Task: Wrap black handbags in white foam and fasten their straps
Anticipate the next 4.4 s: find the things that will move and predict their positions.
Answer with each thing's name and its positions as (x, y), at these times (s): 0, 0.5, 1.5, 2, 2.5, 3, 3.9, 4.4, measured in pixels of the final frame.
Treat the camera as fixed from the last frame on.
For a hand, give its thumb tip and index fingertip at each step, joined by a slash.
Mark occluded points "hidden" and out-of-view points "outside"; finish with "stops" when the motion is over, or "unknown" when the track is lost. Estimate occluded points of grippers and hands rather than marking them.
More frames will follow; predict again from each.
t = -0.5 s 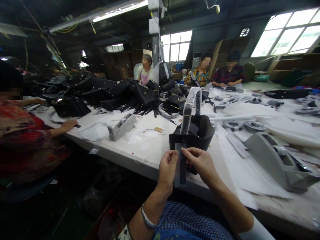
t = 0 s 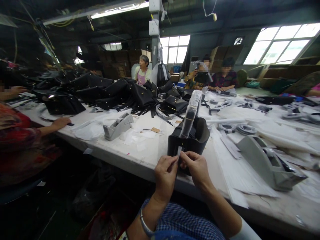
small translucent white foam strip: (178, 155) (177, 160) (174, 158) (175, 157) (175, 157) (178, 158) (178, 161) (178, 163)
left hand: (177, 161)/(179, 158) (178, 177)/(186, 170) (175, 163)/(170, 159) (175, 163)/(170, 159) (176, 163)/(171, 161) (176, 164)/(173, 160) (177, 166)/(177, 163) (180, 168)/(179, 174)
right hand: (179, 151)/(180, 160) (178, 152)/(180, 164) (279, 155)/(279, 157) (302, 161)/(297, 164) (293, 177)/(297, 185) (219, 171)/(216, 157) (183, 162)/(180, 164) (179, 160)/(176, 160)

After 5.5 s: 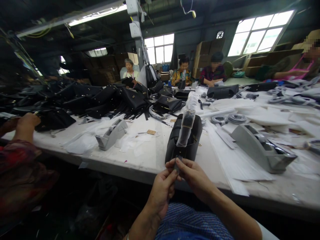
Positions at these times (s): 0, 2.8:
black handbag with wrapped handle: (183, 141) (222, 90)
black handbag with wrapped handle: (167, 105) (177, 96)
left hand: (179, 170)/(180, 176) (177, 63)/(179, 69)

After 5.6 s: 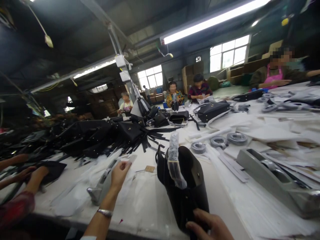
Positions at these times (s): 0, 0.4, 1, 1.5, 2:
small translucent white foam strip: (129, 161) (140, 169) (140, 168) outside outside
left hand: (132, 162)/(131, 162) (139, 171)/(139, 174) (138, 173)/(137, 173) (182, 238)/(181, 233) outside/(173, 238)
right hand: (188, 220)/(196, 232) (189, 226)/(194, 236) (188, 225)/(188, 230) (186, 231)/outside (191, 237)/outside

